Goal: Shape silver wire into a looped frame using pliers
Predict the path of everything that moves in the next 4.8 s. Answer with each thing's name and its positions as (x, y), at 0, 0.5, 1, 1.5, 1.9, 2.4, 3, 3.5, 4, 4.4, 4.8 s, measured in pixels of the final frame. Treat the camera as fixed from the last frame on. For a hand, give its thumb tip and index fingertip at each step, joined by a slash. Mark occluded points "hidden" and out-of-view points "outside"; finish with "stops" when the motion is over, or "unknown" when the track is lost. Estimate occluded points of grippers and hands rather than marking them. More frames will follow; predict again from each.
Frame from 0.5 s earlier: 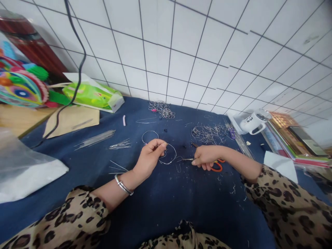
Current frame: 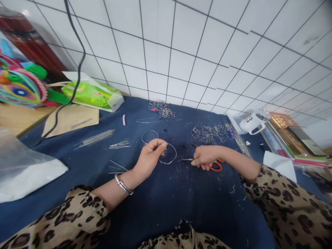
looped silver wire ring frame: (168, 154) (168, 153) (169, 154) (169, 153) (170, 155) (172, 154) (176, 161) (179, 158) (180, 157) (180, 157) (178, 157)
yellow-handled needle-nose pliers: (192, 160) (191, 159) (192, 160) (191, 145) (189, 145) (191, 143) (182, 151) (187, 147) stops
small U-shaped silver wire piece: (179, 159) (180, 159) (180, 159) (177, 140) (177, 140) (180, 138) (176, 145) (180, 140) stops
left hand: (166, 145)/(167, 145) (166, 145)/(167, 146) (166, 144)/(167, 146) (166, 143)/(169, 145) (168, 144)/(172, 144) (172, 147)/(172, 147) (174, 154)/(175, 149) (176, 155)/(176, 147) (177, 160)/(178, 145) (175, 157)/(176, 146) (172, 153)/(174, 145)
right hand: (193, 165)/(200, 168) (192, 164)/(199, 167) (193, 164)/(201, 167) (189, 148)/(197, 152) (189, 148)/(195, 151) (191, 146)/(197, 150) (180, 153)/(187, 160) (184, 150)/(186, 156) stops

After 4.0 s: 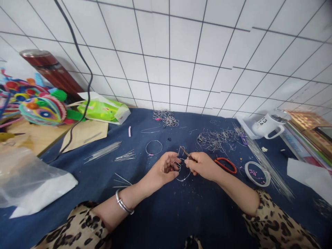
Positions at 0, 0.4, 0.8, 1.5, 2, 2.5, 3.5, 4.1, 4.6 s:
looped silver wire ring frame: (183, 170) (182, 170) (180, 170) (182, 171) (183, 166) (182, 165) (177, 164) (177, 169) (178, 169)
small U-shaped silver wire piece: (182, 149) (181, 150) (180, 151) (181, 150) (186, 146) (187, 144) (182, 149) (179, 152) (179, 153)
left hand: (178, 174)/(180, 157) (176, 171)/(178, 158) (173, 166)/(176, 157) (175, 165)/(177, 158) (171, 157)/(180, 160) (168, 155)/(182, 159) (167, 154)/(178, 153) (172, 160)/(173, 149) (173, 161)/(174, 152)

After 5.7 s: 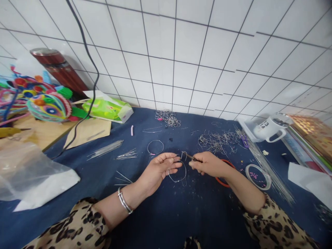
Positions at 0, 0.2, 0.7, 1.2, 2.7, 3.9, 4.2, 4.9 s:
looped silver wire ring frame: (177, 172) (177, 172) (178, 175) (179, 176) (180, 164) (178, 172) (177, 172) (179, 175)
yellow-handled needle-nose pliers: (195, 159) (199, 162) (204, 163) (192, 165) (193, 155) (189, 163) stops
left hand: (174, 159)/(176, 156) (174, 159)/(176, 156) (176, 162)/(179, 159) (177, 163)/(180, 160) (171, 155)/(175, 154) (177, 161)/(177, 163) (178, 161)/(177, 162) (179, 163)/(179, 166)
right hand: (191, 164)/(195, 169) (196, 166)/(202, 172) (205, 168)/(209, 167) (194, 168)/(198, 168) (188, 160)/(185, 160) (185, 165)/(185, 170) (185, 166)/(184, 170) (185, 168)/(183, 165)

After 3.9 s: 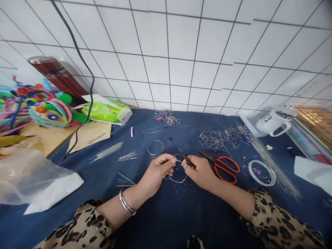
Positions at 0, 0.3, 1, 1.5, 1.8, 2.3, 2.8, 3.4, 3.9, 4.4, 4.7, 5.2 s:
looped silver wire ring frame: (177, 172) (177, 172) (179, 174) (180, 175) (183, 171) (185, 163) (184, 163) (185, 165) (182, 172) stops
yellow-handled needle-nose pliers: (189, 162) (189, 161) (188, 161) (188, 161) (191, 157) (198, 151) (197, 151) (197, 152) (191, 156) (190, 158) (190, 160) (191, 156)
right hand: (185, 164)/(185, 169) (184, 165)/(184, 169) (184, 167)/(183, 164) (185, 166)/(185, 167) (188, 162)/(187, 162) (193, 156)/(192, 156) (192, 157)/(192, 157) (192, 157)/(192, 157) (187, 163)/(187, 163) (187, 165)/(186, 164) (188, 167)/(187, 166) (188, 164)/(187, 164)

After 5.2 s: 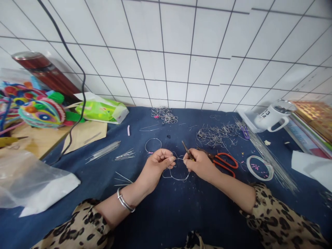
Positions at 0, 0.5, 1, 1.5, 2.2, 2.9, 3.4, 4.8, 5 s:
looped silver wire ring frame: (179, 169) (179, 170) (178, 171) (180, 167) (183, 159) (182, 161) (182, 161) (183, 161) (181, 168)
yellow-handled needle-nose pliers: (189, 154) (189, 155) (188, 155) (190, 153) (197, 147) (195, 148) (195, 148) (195, 148) (190, 153)
left hand: (174, 158)/(173, 156) (177, 157)/(177, 154) (178, 158)/(176, 157) (174, 156)/(176, 154) (170, 157)/(168, 166) (170, 156)/(169, 162) (170, 156)/(170, 155) (174, 161)/(176, 158) (175, 161)/(172, 152)
right hand: (186, 162)/(185, 161) (186, 162)/(185, 161) (186, 163)/(184, 163) (186, 159)/(186, 159) (192, 153)/(191, 153) (190, 155)/(190, 155) (190, 154)/(190, 155) (190, 154)/(190, 154) (187, 159)/(186, 160)

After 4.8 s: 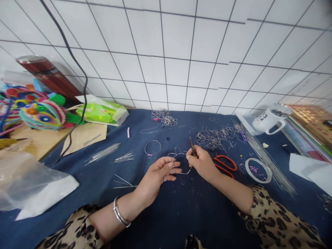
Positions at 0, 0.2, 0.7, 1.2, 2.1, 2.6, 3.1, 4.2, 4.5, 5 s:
looped silver wire ring frame: (182, 163) (180, 170) (177, 178) (172, 173) (166, 165) (165, 168) (167, 169) stops
yellow-handled needle-nose pliers: (193, 150) (189, 155) (185, 161) (187, 159) (183, 168) (185, 170) (204, 177) (190, 190) stops
left hand: (174, 163)/(175, 160) (174, 163)/(172, 154) (177, 164)/(176, 165) (170, 159)/(170, 160) (162, 153)/(163, 154) (162, 155)/(163, 156) (163, 156)/(164, 156) stops
right hand: (189, 156)/(188, 156) (186, 161)/(185, 162) (182, 167)/(182, 168) (185, 166)/(186, 161) (188, 165)/(188, 167) (191, 169)/(191, 171) (205, 182)/(212, 183) (187, 199)/(199, 203) stops

